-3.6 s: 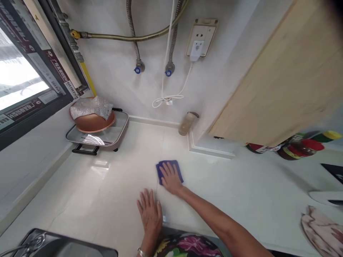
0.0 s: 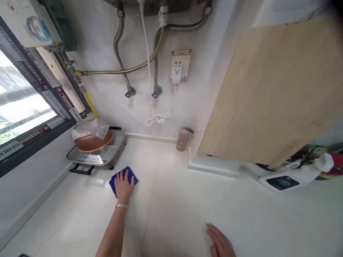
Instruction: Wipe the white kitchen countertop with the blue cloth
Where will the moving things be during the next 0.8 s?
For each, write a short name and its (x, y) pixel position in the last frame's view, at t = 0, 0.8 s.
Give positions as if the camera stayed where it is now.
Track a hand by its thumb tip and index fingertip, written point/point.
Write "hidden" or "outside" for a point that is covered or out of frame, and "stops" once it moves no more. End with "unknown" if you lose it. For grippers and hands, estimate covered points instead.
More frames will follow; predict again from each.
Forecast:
blue cloth: (123, 182) (167, 224)
left hand: (132, 177)/(126, 171) (174, 225)/(172, 208)

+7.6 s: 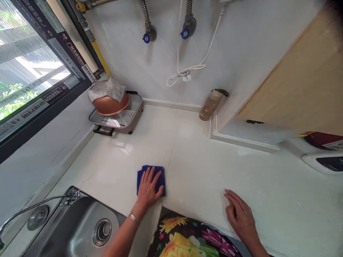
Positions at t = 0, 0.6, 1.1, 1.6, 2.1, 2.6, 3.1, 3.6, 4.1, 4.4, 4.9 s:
blue cloth: (151, 181) (106, 157) (99, 146) (104, 141) (125, 151) (163, 154) (169, 186) (127, 195) (140, 165) (177, 163) (253, 199)
left hand: (160, 186)/(160, 172) (114, 152)/(109, 147) (106, 139)/(98, 138) (112, 136)/(106, 134) (133, 146)/(127, 141) (172, 154)/(168, 144) (179, 193)/(180, 178) (137, 194)/(134, 181) (147, 165)/(139, 156) (185, 170)/(180, 156) (257, 210)/(281, 204)

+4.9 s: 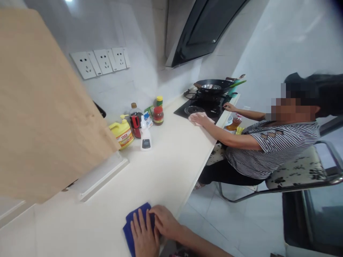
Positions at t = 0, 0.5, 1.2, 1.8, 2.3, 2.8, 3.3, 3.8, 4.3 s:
blue cloth: (140, 228) (167, 185) (178, 182) (178, 170) (170, 148) (167, 145) (160, 134) (163, 137) (173, 165)
left hand: (152, 226)/(149, 211) (153, 193)/(155, 183) (125, 204)/(116, 198) (124, 205)/(115, 197) (124, 205)/(116, 198) (123, 206)/(114, 199) (123, 206)/(114, 198) (122, 206)/(113, 200) (123, 206)/(114, 200)
right hand: (157, 221)/(148, 214) (165, 189)/(159, 179) (173, 186)/(165, 177) (175, 172)/(167, 168) (165, 147)/(161, 144) (164, 147)/(162, 142) (156, 134)/(156, 130) (160, 138)/(158, 133) (170, 169)/(165, 160)

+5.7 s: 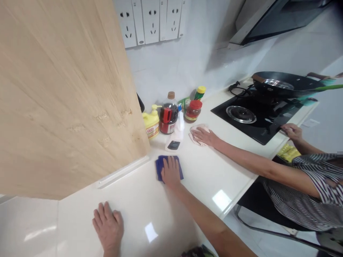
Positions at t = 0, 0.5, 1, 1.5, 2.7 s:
blue cloth: (169, 168) (161, 159) (158, 149) (160, 155) (196, 177)
left hand: (114, 212)/(106, 203) (115, 211)/(106, 203) (114, 212)/(105, 203) (113, 214)/(105, 205) (98, 248)/(86, 241)
right hand: (162, 169)/(164, 159) (156, 162)/(153, 154) (154, 151)/(152, 144) (155, 156)/(154, 148) (189, 177)/(189, 166)

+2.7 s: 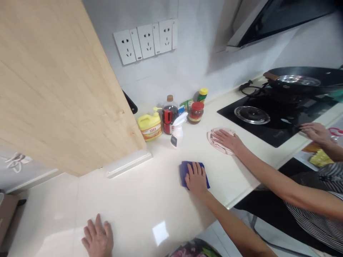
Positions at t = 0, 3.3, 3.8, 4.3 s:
blue cloth: (195, 175) (134, 180) (110, 208) (146, 234)
right hand: (187, 174)/(188, 164) (127, 181)/(134, 170) (102, 218)/(101, 203) (145, 242)/(135, 227)

